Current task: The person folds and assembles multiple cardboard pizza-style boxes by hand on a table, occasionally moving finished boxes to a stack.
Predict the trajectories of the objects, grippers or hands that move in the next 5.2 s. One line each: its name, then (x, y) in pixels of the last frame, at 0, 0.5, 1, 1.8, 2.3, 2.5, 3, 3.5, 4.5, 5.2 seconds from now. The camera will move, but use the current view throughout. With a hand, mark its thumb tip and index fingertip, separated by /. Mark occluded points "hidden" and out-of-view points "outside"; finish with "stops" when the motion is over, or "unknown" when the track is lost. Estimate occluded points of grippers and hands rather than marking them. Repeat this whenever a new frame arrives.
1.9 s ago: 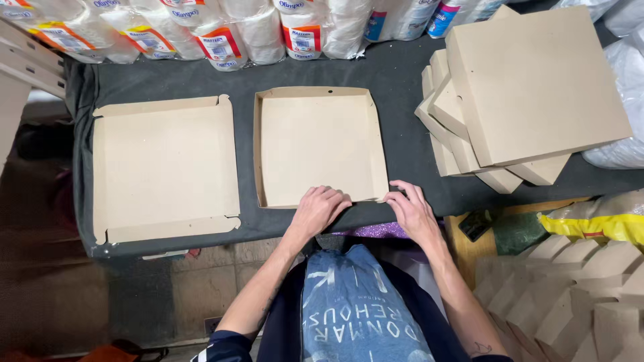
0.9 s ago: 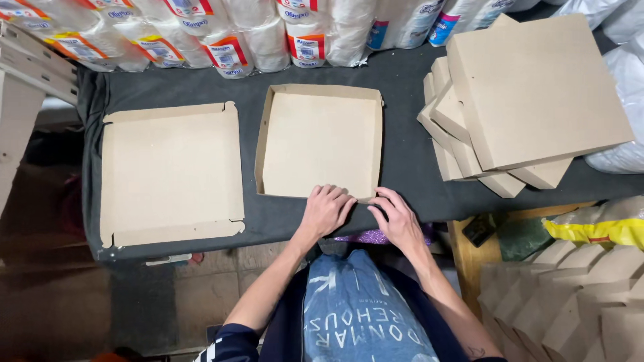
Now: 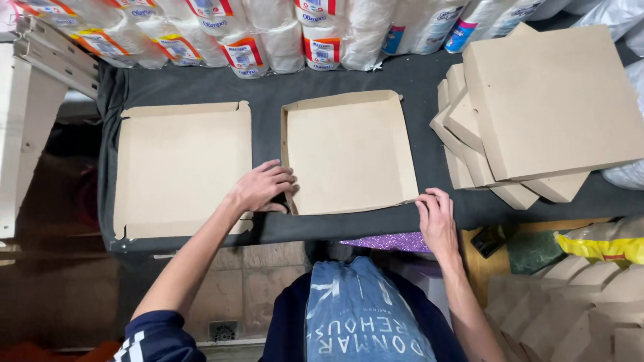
brown cardboard box tray with round hole: (347, 153) (338, 140) (335, 139) (347, 150) (329, 141) (327, 144) (329, 146) (333, 157) (258, 206) (188, 173)
left hand: (286, 214)/(288, 190) (359, 207)/(347, 206) (362, 202)/(355, 205) (291, 223)/(304, 193) (353, 211)/(345, 209) (356, 207)/(354, 209) (355, 211)/(353, 210) (317, 215)/(328, 194) (188, 246)/(173, 232) (118, 218)/(104, 210)
right hand: (420, 203)/(419, 201) (369, 221)/(371, 213) (377, 208)/(378, 208) (420, 203)/(418, 202) (358, 220)/(360, 217) (370, 214)/(371, 212) (385, 217)/(386, 215) (391, 222)/(392, 216) (323, 191)/(319, 174) (215, 207)/(235, 156)

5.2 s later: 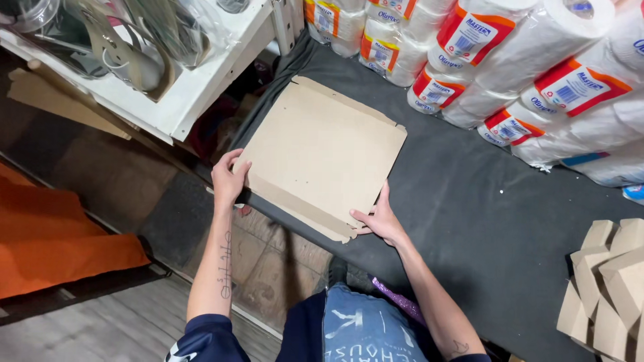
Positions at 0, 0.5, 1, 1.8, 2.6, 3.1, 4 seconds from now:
brown cardboard box lid with notches: outside outside outside outside (628, 317) (482, 267) (458, 226)
left hand: (248, 163)/(241, 149) (248, 164)/(240, 153) (250, 165)/(246, 151) (533, 350)/(540, 346) (583, 313)/(565, 293) (432, 238)/(428, 233) (390, 210)/(414, 200)
right hand: (349, 212)/(386, 175) (345, 218)/(384, 186) (346, 220)/(383, 186) outside/(587, 360) outside (552, 314)/(539, 302) (504, 298)/(515, 276)

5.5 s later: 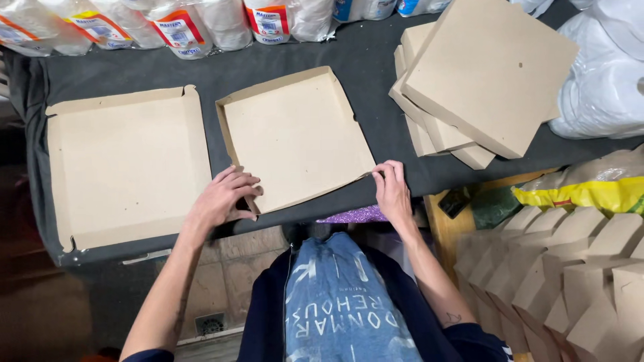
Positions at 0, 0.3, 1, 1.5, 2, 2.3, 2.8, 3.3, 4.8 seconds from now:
brown cardboard box lid with notches: (295, 139) (287, 130) (283, 134) (292, 134) (286, 126) (283, 129) (284, 130) (285, 133) (287, 126)
left hand: (255, 220)/(257, 195) (284, 209)/(275, 202) (317, 198)/(316, 198) (250, 215)/(248, 191) (302, 203)/(294, 198) (325, 192)/(319, 195) (328, 194)/(320, 197) (324, 213)/(322, 202) (325, 199)/(329, 199)
right hand: (377, 174)/(377, 171) (341, 192)/(339, 188) (340, 200)/(340, 198) (371, 178)/(371, 175) (332, 199)/(336, 195) (338, 196)/(338, 194) (342, 197)/(339, 196) (353, 194)/(355, 192) (334, 203)/(334, 201)

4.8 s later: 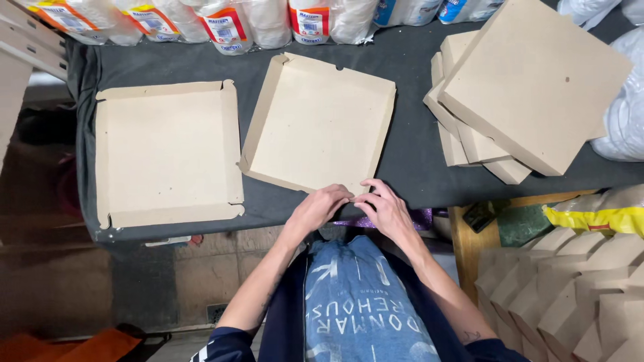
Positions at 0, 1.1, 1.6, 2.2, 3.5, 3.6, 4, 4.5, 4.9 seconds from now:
brown cardboard box lid with notches: (319, 125) (344, 158) (321, 137) (221, 190) (182, 162) (176, 160) (170, 152) stops
brown cardboard box lid with dark spot: (535, 85) (535, 85) (535, 85) (535, 85) (535, 85) (535, 85) (535, 85) (518, 83) (405, 133)
left hand: (350, 200)/(353, 201) (269, 203)/(279, 188) (236, 215)/(244, 213) (148, 274)/(131, 247) (159, 186)/(140, 173) (200, 179)/(178, 164) (361, 157)/(367, 143) (464, 84)/(443, 83) (336, 89)/(336, 90)
right hand: (358, 205)/(359, 203) (407, 174)/(418, 143) (366, 173)/(365, 162) (271, 214)/(270, 161) (227, 192)/(227, 161) (253, 182)/(253, 151) (523, 159)/(520, 166) (566, 168)/(573, 169) (480, 207)/(471, 177)

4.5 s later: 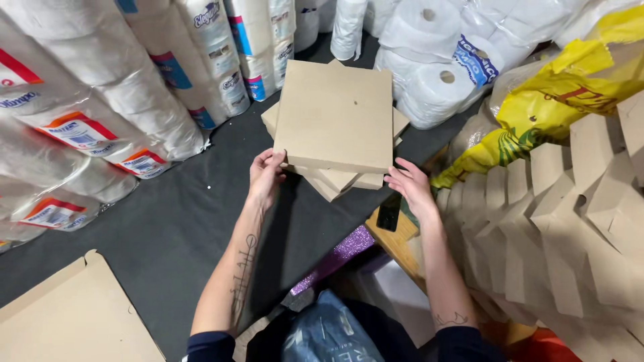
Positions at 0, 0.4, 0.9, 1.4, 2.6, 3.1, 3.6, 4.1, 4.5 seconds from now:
brown cardboard box lid with dark spot: (335, 117) (278, 199) (224, 244) (201, 223) (204, 234) (203, 234) (214, 235) stops
left hand: (283, 150)/(274, 153) (183, 211)/(185, 210) (160, 296)/(157, 296) (143, 310)/(126, 297) (255, 269)/(253, 273) (255, 267)/(254, 274) (212, 355)/(207, 306) (196, 332)/(182, 311) (266, 270)/(267, 269)
right hand: (388, 167)/(399, 161) (349, 235)/(336, 211) (270, 235)/(284, 256) (253, 212)/(251, 202) (273, 262)/(271, 260) (266, 265)/(267, 262) (289, 247)/(288, 247) (288, 242)/(285, 237) (276, 270)/(273, 267)

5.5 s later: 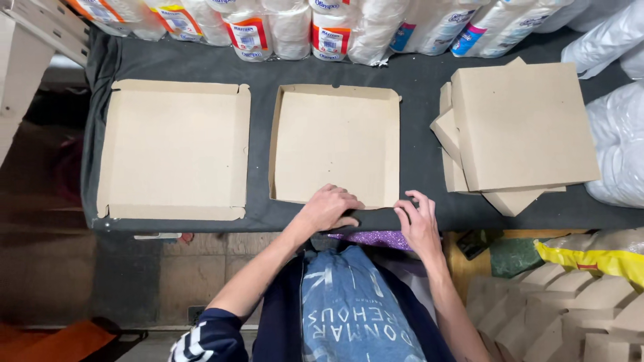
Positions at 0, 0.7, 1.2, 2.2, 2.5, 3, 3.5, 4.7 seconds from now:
brown cardboard box lid with dark spot: (336, 147) (336, 139) (333, 138) (340, 146) (340, 139) (331, 133) (336, 142) (373, 189)
left hand: (358, 224)/(360, 209) (330, 212)/(314, 200) (355, 206)/(337, 205) (274, 212)/(289, 179) (310, 215)/(299, 195) (352, 206)/(343, 207) (331, 226)/(330, 206) (257, 226)/(274, 210)
right hand: (398, 210)/(398, 208) (370, 219)/(369, 216) (365, 213)/(365, 210) (404, 205)/(406, 203) (382, 209)/(387, 192) (359, 214)/(360, 212) (392, 217)/(392, 216) (400, 175)/(413, 147)

